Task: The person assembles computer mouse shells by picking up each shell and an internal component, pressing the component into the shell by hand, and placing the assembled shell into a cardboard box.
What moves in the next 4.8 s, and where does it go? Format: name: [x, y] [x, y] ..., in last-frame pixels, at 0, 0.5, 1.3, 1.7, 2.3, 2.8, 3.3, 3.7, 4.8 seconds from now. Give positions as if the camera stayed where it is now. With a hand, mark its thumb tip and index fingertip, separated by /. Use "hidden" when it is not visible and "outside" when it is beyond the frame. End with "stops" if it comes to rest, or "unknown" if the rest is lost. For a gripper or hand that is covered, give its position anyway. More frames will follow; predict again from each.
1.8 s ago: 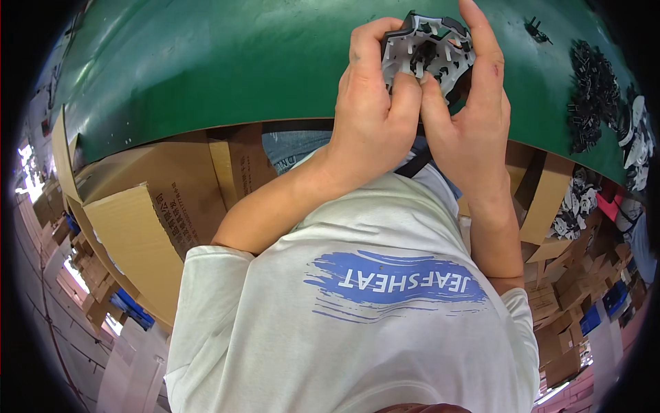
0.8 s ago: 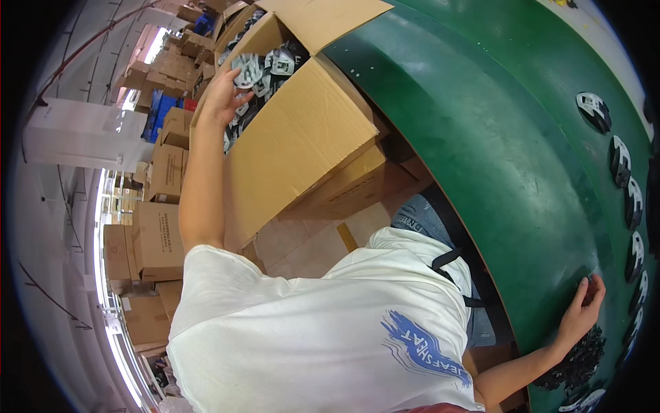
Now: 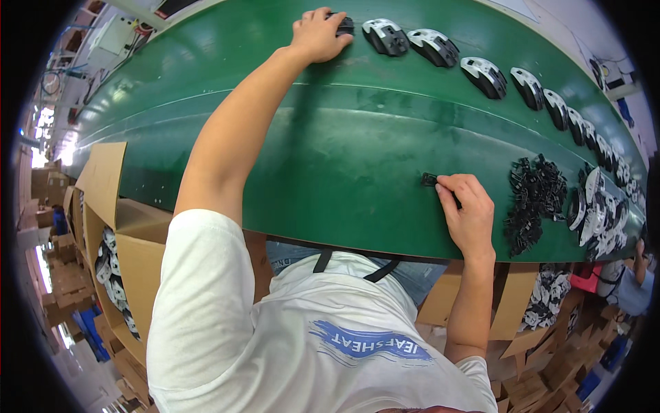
black and white mouse shell: [334, 25] [319, 46] [375, 179] [388, 202] [384, 208] [395, 207] [394, 198] [389, 199] [382, 222]
small black plastic insert: [429, 180] [401, 158] [382, 192] [383, 207] [372, 211] [385, 212] [382, 206] [376, 207] [370, 228]
left hand: [347, 34]/[339, 8] [335, 45]/[304, 30] [332, 162]/[383, 139] [364, 194]/[396, 159] [340, 195]/[387, 164] [377, 231]/[385, 174] [374, 216]/[379, 173] [367, 213]/[369, 176] [362, 241]/[379, 183]
right hand: [444, 186]/[445, 180] [413, 167]/[415, 162] [399, 200]/[401, 189] [403, 201]/[403, 194] [406, 209]/[415, 172] [403, 227]/[418, 164] [387, 221]/[414, 166] [386, 216]/[411, 168] [380, 239]/[405, 177]

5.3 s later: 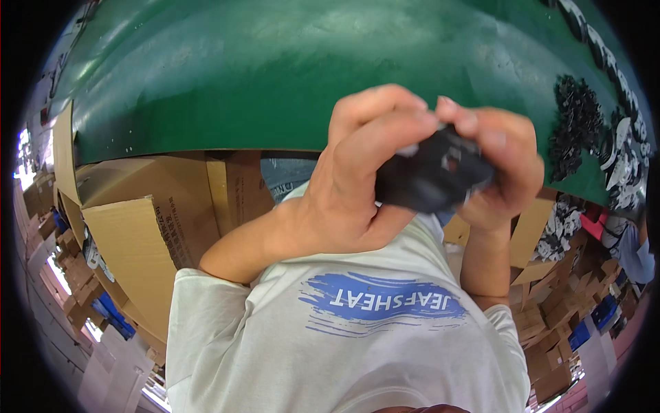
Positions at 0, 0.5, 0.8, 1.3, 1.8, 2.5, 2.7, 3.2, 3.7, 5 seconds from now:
black and white mouse shell: [431, 170] [421, 182] [420, 179] [432, 179] [428, 115] [420, 107] [415, 104] [414, 113] [422, 119] [66, 273]
small black plastic insert: hidden hidden hidden hidden [425, 111] [417, 107] [415, 103] [412, 107] [418, 117] hidden
left hand: [412, 177]/[438, 129] [416, 179]/[409, 152] [408, 172]/[401, 145] [417, 173]/[413, 142] [410, 131]/[402, 92] [392, 118]/[396, 87] [387, 110]/[392, 79] [399, 114]/[394, 63] [374, 55]/[420, 56] [60, 269]/[53, 270]
right hand: [431, 160]/[470, 130] [428, 186]/[470, 173] [424, 174]/[455, 164] [435, 176]/[466, 149] [448, 132]/[468, 65] [407, 152]/[424, 63] [410, 152]/[421, 58] [441, 156]/[430, 32] [451, 136]/[432, 22] [509, 13]/outside

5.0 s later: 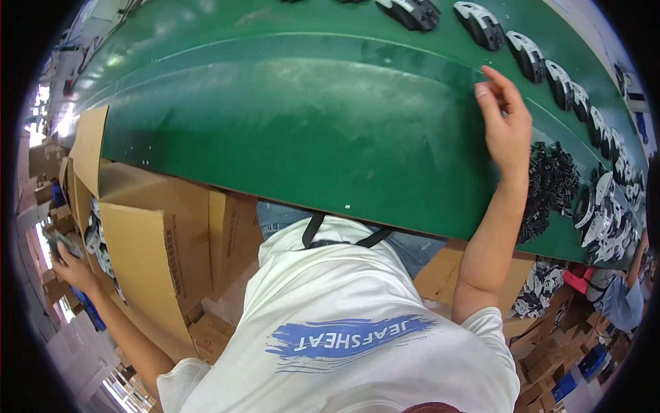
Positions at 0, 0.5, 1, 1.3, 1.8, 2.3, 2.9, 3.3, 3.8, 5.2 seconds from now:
black and white mouse shell: hidden outside outside outside [341, 61] [385, 173] [380, 180] [388, 184] [397, 201] [400, 212]
small black plastic insert: hidden hidden [516, 146] [520, 150] [435, 145] [378, 168] [385, 175] [389, 186] [399, 198] [400, 208]
left hand: [59, 240]/[51, 238] [88, 249]/[81, 252] outside outside [308, 36]/[346, 25] [361, 134]/[404, 142] [349, 140]/[399, 142] [360, 142]/[411, 145] [374, 157]/[422, 168] [382, 171]/[421, 170]
right hand: [482, 88]/[483, 71] [480, 141]/[484, 115] [515, 153]/[521, 139] [515, 162]/[526, 143] [445, 163]/[451, 126] [392, 177]/[392, 166] [394, 177]/[401, 169] [405, 182]/[407, 180] [405, 201]/[413, 208] [412, 212]/[421, 223]

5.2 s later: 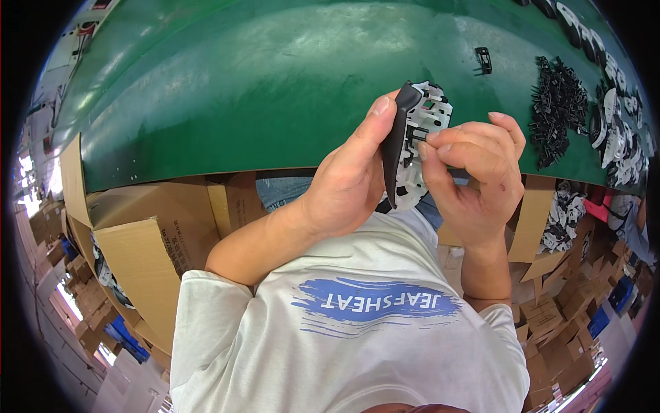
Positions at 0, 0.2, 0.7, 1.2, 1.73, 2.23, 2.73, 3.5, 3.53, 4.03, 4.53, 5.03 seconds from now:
black and white mouse shell: [415, 145] [417, 145] [414, 145] [410, 125] [404, 121] [394, 138] [375, 130] [392, 98] [391, 97] [387, 95] [387, 95] [89, 179]
small black plastic insert: [412, 140] [420, 140] [410, 143] [407, 127] [398, 125] [390, 139] hidden hidden hidden hidden [378, 96] [83, 179]
left hand: [380, 99]/[426, 93] [382, 94]/[420, 90] [367, 89]/[433, 99] [387, 143]/[395, 92] [377, 139]/[387, 93] [369, 130]/[384, 83] [329, 102]/[363, 69] [375, 133]/[367, 50] [372, 132]/[363, 49] [358, 120]/[356, 51] [330, 78]/[361, 43] [72, 212]/[57, 171]
right hand: [428, 144]/[443, 151] [432, 140]/[442, 143] [434, 142]/[446, 98] [407, 147]/[439, 75] [400, 139]/[430, 73] [427, 167]/[415, 55] [407, 162]/[394, 37] [389, 138]/[388, 73] [389, 137]/[388, 72] [389, 130]/[384, 72] [402, 147]/[397, 75] [429, 124]/[423, 81]

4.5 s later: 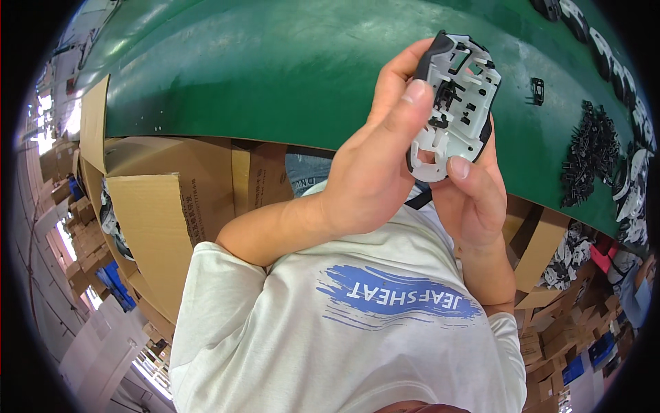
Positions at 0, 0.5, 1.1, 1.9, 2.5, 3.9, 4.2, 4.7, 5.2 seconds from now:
black and white mouse shell: [453, 105] [112, 127] [106, 226] hidden hidden hidden hidden hidden hidden
black and white mouse shell: hidden outside outside outside outside outside [360, 48] [360, 32] [385, 19]
small black plastic insert: [443, 103] [105, 127] hidden hidden hidden hidden hidden hidden hidden
small black plastic insert: hidden hidden hidden hidden hidden hidden hidden [555, 96] [539, 78]
pile of black plastic inserts: [591, 150] [591, 150] [591, 150] [591, 150] [591, 150] [604, 133] [592, 126] [586, 119] [586, 119]
left hand: [413, 76]/[437, 47] [87, 161]/[76, 115] [105, 215]/[98, 215] [276, 94]/[258, 58] [256, 44]/[239, 20] outside [344, 75]/[354, 16] [327, 10]/outside outside
right hand: [457, 159]/[458, 85] [476, 139]/[477, 96] [488, 86]/[486, 69] [470, 117]/[474, 95] [525, 97]/[538, 75] [547, 105]/[557, 85] [559, 105]/[564, 100] [557, 101]/[560, 91] [538, 87]/[542, 71]

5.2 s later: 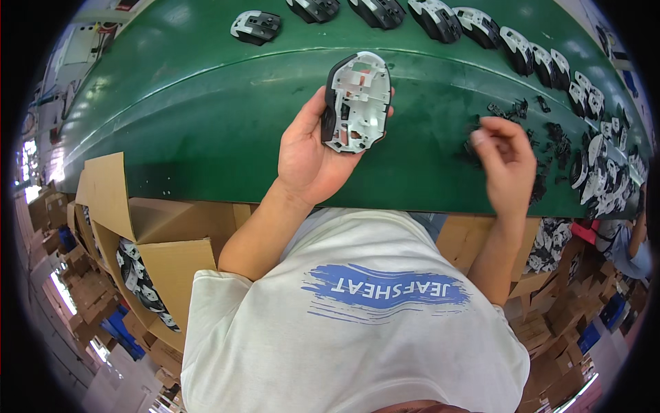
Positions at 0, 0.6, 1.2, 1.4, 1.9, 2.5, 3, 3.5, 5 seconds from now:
black and white mouse shell: [357, 102] [408, 174] [377, 153] [378, 156] [380, 162] [385, 167] [404, 147] [396, 154] [124, 268]
small black plastic insert: [477, 128] [425, 100] [379, 150] [381, 153] [378, 159] [381, 164] [399, 142] [392, 149] hidden
left hand: [320, 93]/[363, 72] [384, 119]/[426, 136] [336, 101]/[391, 98] [344, 104]/[393, 103] [352, 109]/[396, 112] [347, 108]/[399, 112] [366, 122]/[400, 113] [384, 173]/[385, 124] [125, 272]/[117, 270]
right hand: [476, 136]/[480, 121] [433, 103]/[449, 85] [395, 150]/[403, 142] [394, 151]/[400, 148] [396, 162]/[395, 157] [405, 163]/[410, 150] [414, 153]/[426, 109] [409, 163]/[416, 112] [473, 141]/[479, 128]

